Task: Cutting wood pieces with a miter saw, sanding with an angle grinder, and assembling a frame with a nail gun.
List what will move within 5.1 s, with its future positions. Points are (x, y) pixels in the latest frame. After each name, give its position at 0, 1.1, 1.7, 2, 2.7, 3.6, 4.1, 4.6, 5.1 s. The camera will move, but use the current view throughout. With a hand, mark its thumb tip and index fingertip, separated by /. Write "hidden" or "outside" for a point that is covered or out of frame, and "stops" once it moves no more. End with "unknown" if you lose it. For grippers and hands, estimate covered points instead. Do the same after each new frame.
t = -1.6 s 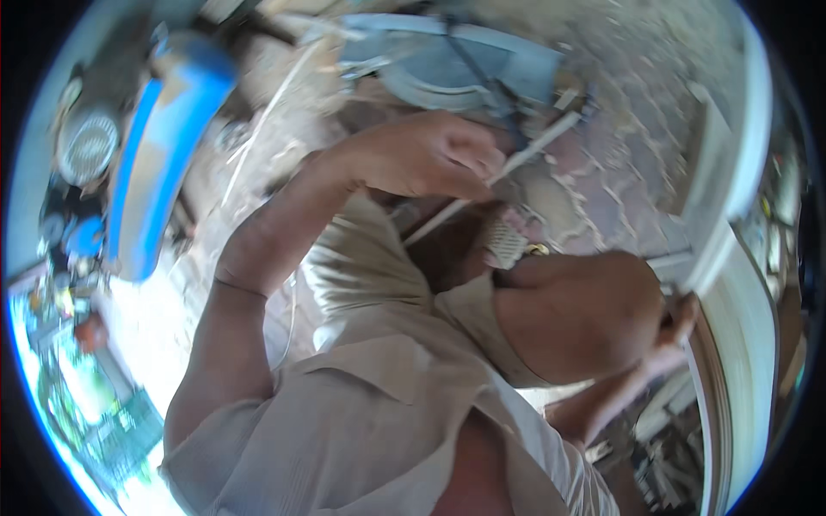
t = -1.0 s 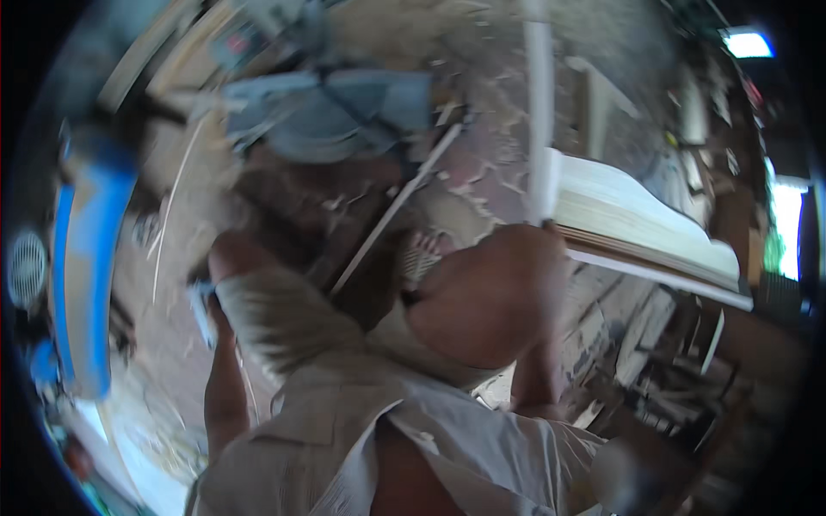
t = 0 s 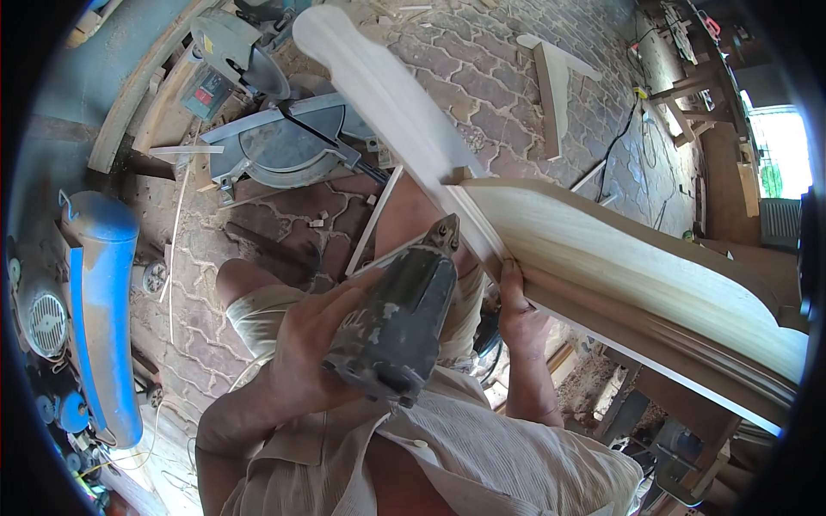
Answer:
dark pneumatic nail gun: (398, 313) (427, 303) (424, 317) (425, 320) (423, 292) (420, 288) (435, 277) (425, 277) (443, 330)
T-shaped wooden frame with curved panel and molding: (587, 264) (576, 289) (547, 306) (534, 310) (573, 283) (569, 284) (572, 291) (586, 273) (589, 259)
left hand: (387, 370)/(376, 282) (406, 356)/(399, 278) (404, 345)/(390, 306) (401, 331)/(391, 312) (394, 340)/(396, 266) (400, 342)/(392, 260) (412, 325)/(410, 250) (402, 319)/(410, 239) (403, 368)/(424, 299)
right hand: (512, 264)/(514, 243) (515, 273)/(524, 254) (506, 273)/(543, 251) (505, 291)/(544, 254) (506, 260)/(532, 243) (504, 264)/(538, 245) (505, 266)/(530, 247) (482, 288)/(491, 264) (485, 288)/(498, 281)

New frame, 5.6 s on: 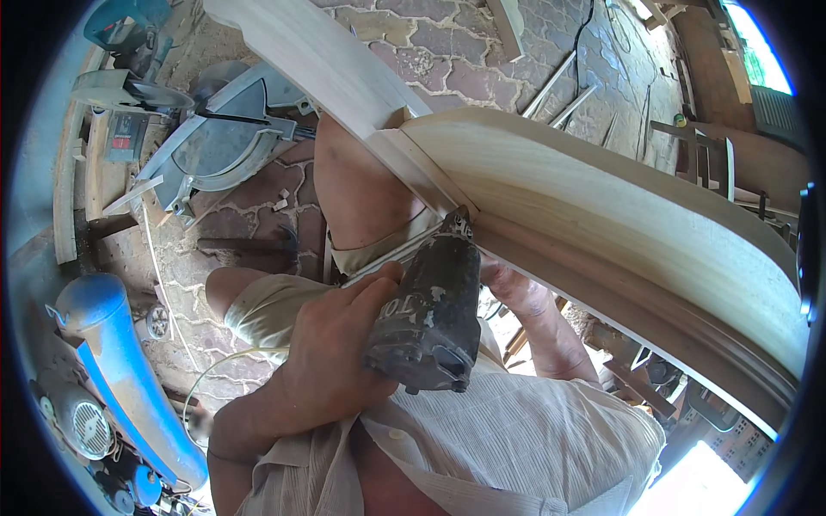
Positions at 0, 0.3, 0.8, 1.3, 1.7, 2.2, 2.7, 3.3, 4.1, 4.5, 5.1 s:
dark pneumatic nail gun: (430, 304) (436, 304) (459, 295) (420, 284) (412, 280) (425, 275) (185, 316) (257, 354) (242, 354) stops
T-shaped wooden frame with curved panel and molding: (574, 209) (577, 222) (586, 220) (592, 215) (578, 222) (586, 219) (622, 154) (639, 129) (575, 115) (526, 78) (479, 82)
left hand: (399, 360)/(397, 283) (411, 358)/(404, 279) (425, 337)/(416, 298) (385, 337)/(370, 271) (386, 334)/(368, 262) (393, 327)/(374, 257) (208, 331)/(196, 318) (264, 331)/(258, 333) (297, 261)/(285, 251) (318, 275)/(303, 259) (309, 166)/(312, 156)
right hand: (474, 252)/(475, 218) (512, 214)/(477, 195) (503, 228)/(486, 203) (472, 242)/(474, 218) (515, 217)/(493, 196) (526, 217)/(500, 196) (501, 209)/(510, 185) (504, 183)/(516, 160) (507, 126)/(511, 112) (478, 110)/(478, 105) (497, 88)/(495, 62)

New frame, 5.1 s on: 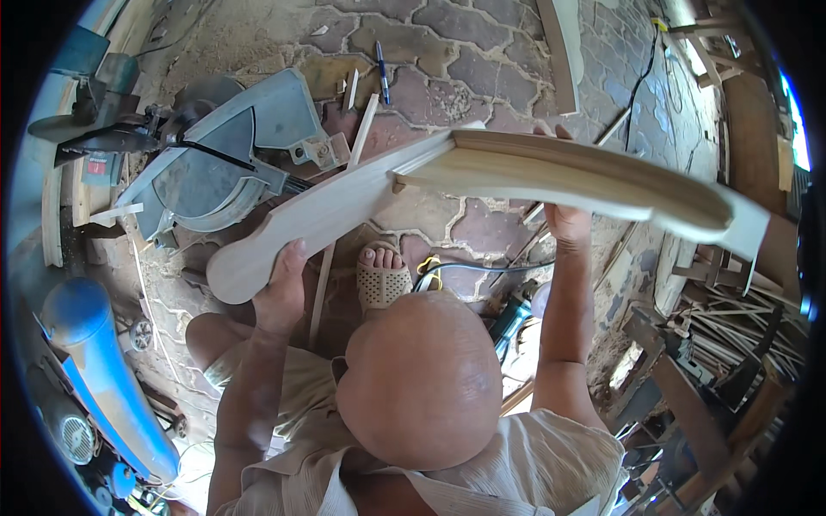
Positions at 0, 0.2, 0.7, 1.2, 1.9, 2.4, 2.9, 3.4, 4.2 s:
T-shaped wooden frame with curved panel and molding: (529, 168) (535, 180) (541, 186) (503, 188) (523, 166) (574, 141) (600, 191) (627, 147) (668, 177)
left hand: (296, 242)/(303, 224) (316, 243)/(331, 237) (330, 276)/(335, 269) (318, 342)/(283, 280) (309, 244)/(333, 244) (416, 184)/(425, 199) (350, 266)/(350, 274) (339, 307)/(327, 312) (338, 311)/(325, 312)
right hand: (549, 177)/(552, 131) (565, 187)/(564, 136) (613, 191)/(577, 140) (573, 228)/(479, 213) (586, 167)/(567, 125) (587, 143)/(588, 116) (609, 216)/(636, 181) (778, 133)/(757, 95) unknown

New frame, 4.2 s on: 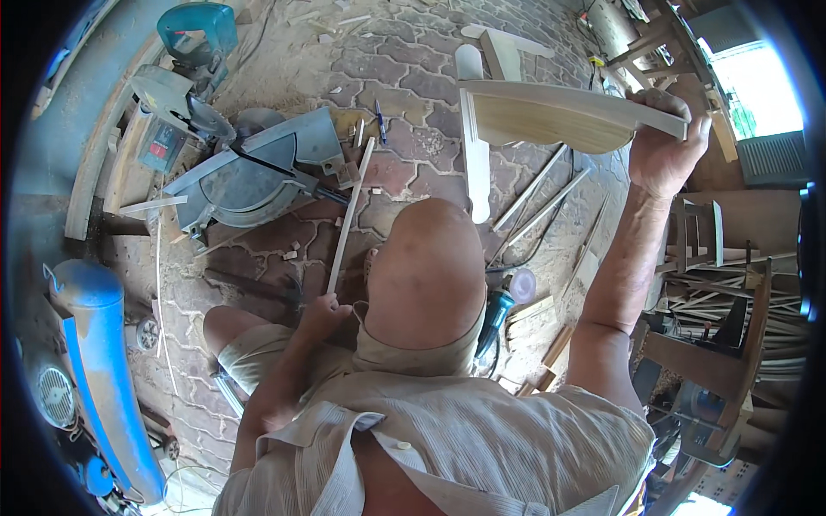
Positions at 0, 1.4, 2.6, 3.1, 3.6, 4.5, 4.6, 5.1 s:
T-shaped wooden frame with curved panel and molding: (539, 116) (574, 118) (543, 84) (479, 76) (443, 80) (441, 94) stops
left hand: (346, 306)/(334, 310) (349, 285)/(335, 290) (347, 289)/(334, 293) (342, 288)/(333, 294) (331, 298)/(321, 302) (389, 270)/(370, 274) (406, 263)/(385, 268) (490, 223)/(462, 236)
right hand: (700, 123)/(662, 92) (710, 115)/(700, 105) (639, 19)/(623, 16) outside outside (443, 242)/(454, 220) stops

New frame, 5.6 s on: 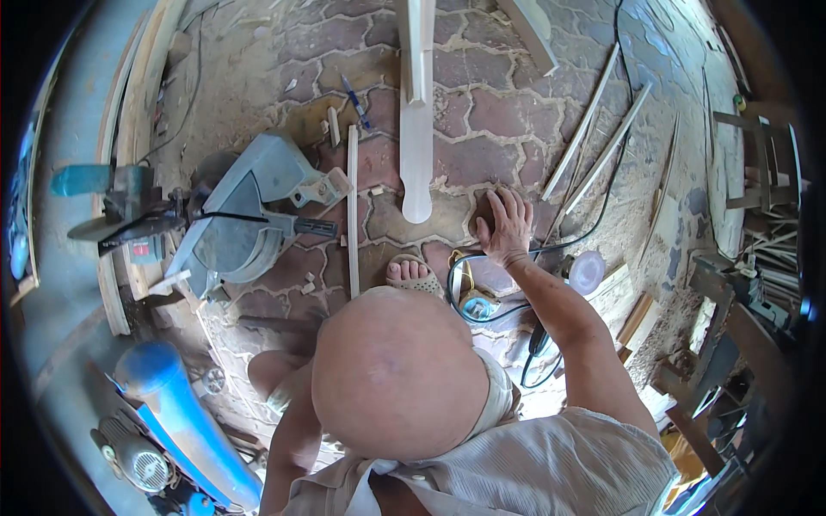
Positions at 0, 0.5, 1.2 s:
left hand: (395, 343)/(381, 347) (368, 324)/(356, 330) (371, 322)/(362, 331)
right hand: (481, 222)/(491, 191) (484, 217)/(494, 188) (472, 206)/(486, 184)

